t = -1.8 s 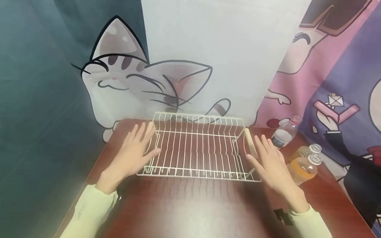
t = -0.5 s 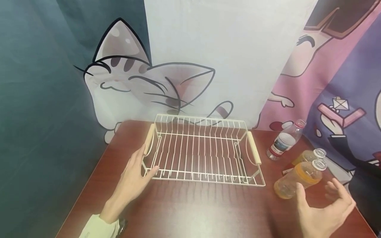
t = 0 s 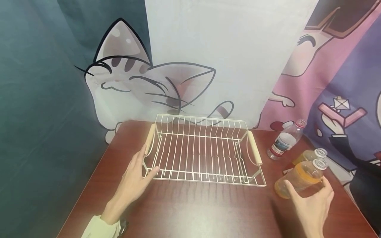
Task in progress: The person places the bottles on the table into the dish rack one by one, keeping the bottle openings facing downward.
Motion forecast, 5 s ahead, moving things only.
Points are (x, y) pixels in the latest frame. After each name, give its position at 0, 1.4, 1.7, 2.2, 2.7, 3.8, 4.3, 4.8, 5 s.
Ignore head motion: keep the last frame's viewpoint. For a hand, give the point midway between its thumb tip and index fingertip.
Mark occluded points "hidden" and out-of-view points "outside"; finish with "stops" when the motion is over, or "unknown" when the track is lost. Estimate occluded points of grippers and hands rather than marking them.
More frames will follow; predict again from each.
clear bottle with orange-banded label: (298, 179) (297, 178) (297, 175) (285, 170) (262, 168) (232, 174) (229, 174) stops
left hand: (150, 156) (150, 155) (150, 156) (151, 155) (170, 159) (215, 171) (218, 175) stops
right hand: (308, 180) (298, 180) (296, 179) (286, 174) (267, 171) (240, 173) (236, 174) stops

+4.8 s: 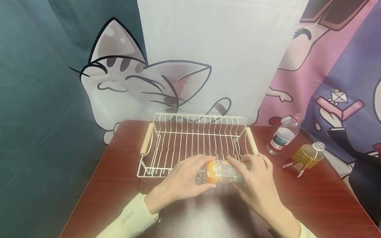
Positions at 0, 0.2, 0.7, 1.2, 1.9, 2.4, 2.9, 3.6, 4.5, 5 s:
clear bottle with orange-banded label: (224, 171) (224, 171) (223, 168) (219, 161) (221, 158) (222, 159) (220, 156) (219, 152) (217, 139) (206, 120)
left hand: (215, 173) (215, 173) (209, 170) (201, 166) (202, 165) (203, 168) (202, 168) (204, 174) (164, 155) (159, 156)
right hand: (232, 171) (232, 170) (233, 170) (261, 154) (239, 157) (237, 153) (232, 144) (227, 136) (221, 120) (209, 102)

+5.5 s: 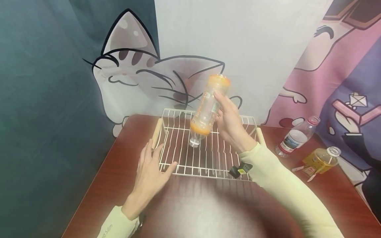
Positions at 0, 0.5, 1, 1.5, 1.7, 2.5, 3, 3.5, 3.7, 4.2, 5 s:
clear bottle with orange-banded label: (210, 108) (203, 104) (194, 105) (186, 109) (183, 112) (177, 118) stops
right hand: (213, 90) (207, 88) (196, 90) (187, 95) (183, 98) (177, 104) (177, 104) (177, 107) (177, 107) (177, 108) (183, 105)

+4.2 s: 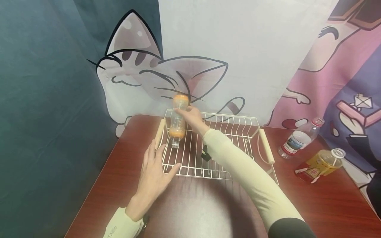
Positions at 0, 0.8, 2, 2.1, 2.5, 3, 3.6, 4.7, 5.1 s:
right hand: (180, 108) (186, 106) (241, 134) (247, 137) (263, 148) (282, 157) (304, 148) (317, 124) (317, 125)

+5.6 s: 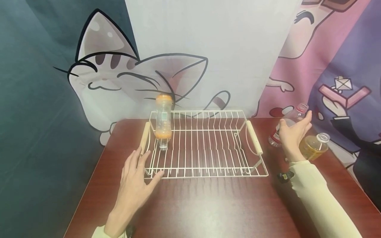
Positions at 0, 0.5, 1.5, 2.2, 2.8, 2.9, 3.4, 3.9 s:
clear water bottle with red and white label: (286, 126) (286, 123) (286, 134) (275, 146) (265, 154) (262, 156) (238, 164) (233, 167)
left hand: (155, 162) (155, 162) (157, 162) (160, 164) (168, 165) (173, 165) (199, 170) (203, 173)
right hand: (299, 114) (295, 111) (288, 128) (268, 140) (253, 150) (248, 153) (223, 167) (217, 172)

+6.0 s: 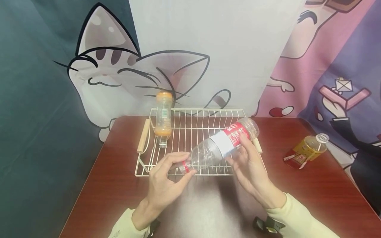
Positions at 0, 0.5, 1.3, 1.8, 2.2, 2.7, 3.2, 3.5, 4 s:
clear water bottle with red and white label: (220, 145) (221, 136) (223, 101) (213, 92) (206, 84) (194, 85) (189, 97) (184, 108) (181, 112)
left hand: (191, 164) (185, 167) (158, 158) (160, 160) stops
right hand: (242, 129) (237, 117) (229, 77) (216, 71) (207, 64) (194, 64) (190, 80) (186, 91) (183, 96)

